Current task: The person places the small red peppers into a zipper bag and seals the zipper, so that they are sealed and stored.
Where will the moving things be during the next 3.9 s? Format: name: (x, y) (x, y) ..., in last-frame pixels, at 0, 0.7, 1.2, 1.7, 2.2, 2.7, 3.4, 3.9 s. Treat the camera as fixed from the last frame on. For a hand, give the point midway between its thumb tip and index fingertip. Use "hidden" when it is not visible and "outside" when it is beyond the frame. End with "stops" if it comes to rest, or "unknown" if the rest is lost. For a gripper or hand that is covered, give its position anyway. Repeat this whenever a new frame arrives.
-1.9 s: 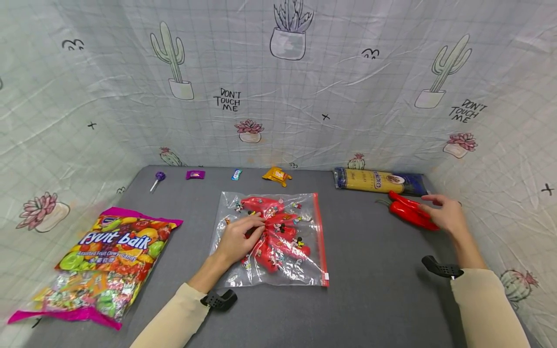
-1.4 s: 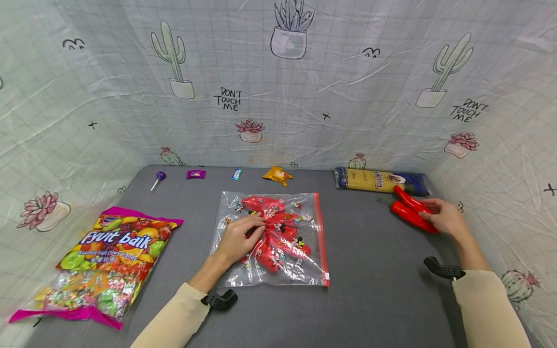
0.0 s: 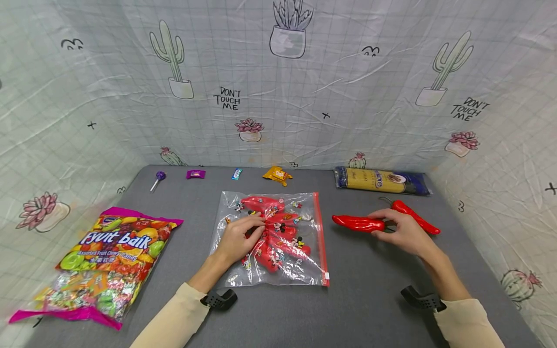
small red pepper: (359, 223) (328, 234) (312, 234) (296, 237) (285, 239) (280, 239) hidden hidden
right hand: (369, 226) (338, 234) (323, 234) (310, 235) (305, 239) (303, 240) (342, 212) (380, 200)

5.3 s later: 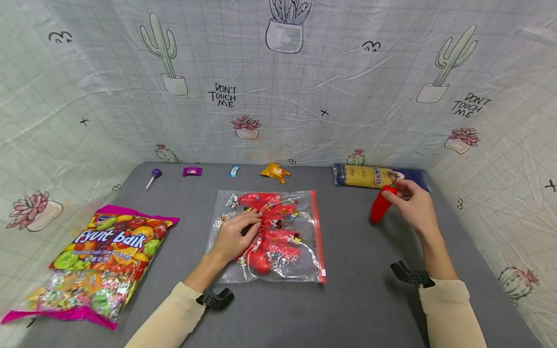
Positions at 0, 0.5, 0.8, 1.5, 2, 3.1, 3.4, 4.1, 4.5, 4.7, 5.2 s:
clear zipper bag with red seal: (268, 236) (268, 236) (268, 237) (268, 237) (268, 237) (268, 236) (268, 237) (263, 238) (264, 236) (271, 231) (292, 202)
small red pepper: (382, 204) (359, 198) (345, 205) (309, 225) (294, 225) hidden hidden hidden hidden hidden hidden
left hand: (258, 224) (258, 224) (258, 225) (259, 225) (258, 224) (258, 222) (258, 222) (308, 277) (305, 276) (301, 262) (246, 189)
right hand: (388, 187) (373, 194) (361, 205) (326, 221) (311, 224) (315, 206) (311, 199) (311, 200) (313, 201) (323, 198) (359, 182)

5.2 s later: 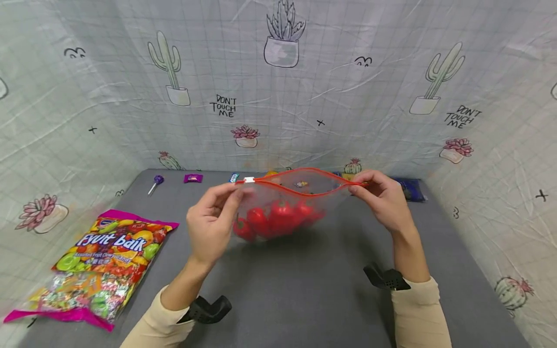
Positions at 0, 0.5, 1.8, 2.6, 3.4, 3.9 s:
clear zipper bag with red seal: (285, 207) (294, 220) (295, 224) (291, 230) (270, 219) (278, 181)
left hand: (241, 193) (239, 179) (229, 177) (220, 179) (202, 168) (212, 145)
right hand: (351, 188) (357, 184) (257, 179) (246, 183) (338, 180) (344, 156)

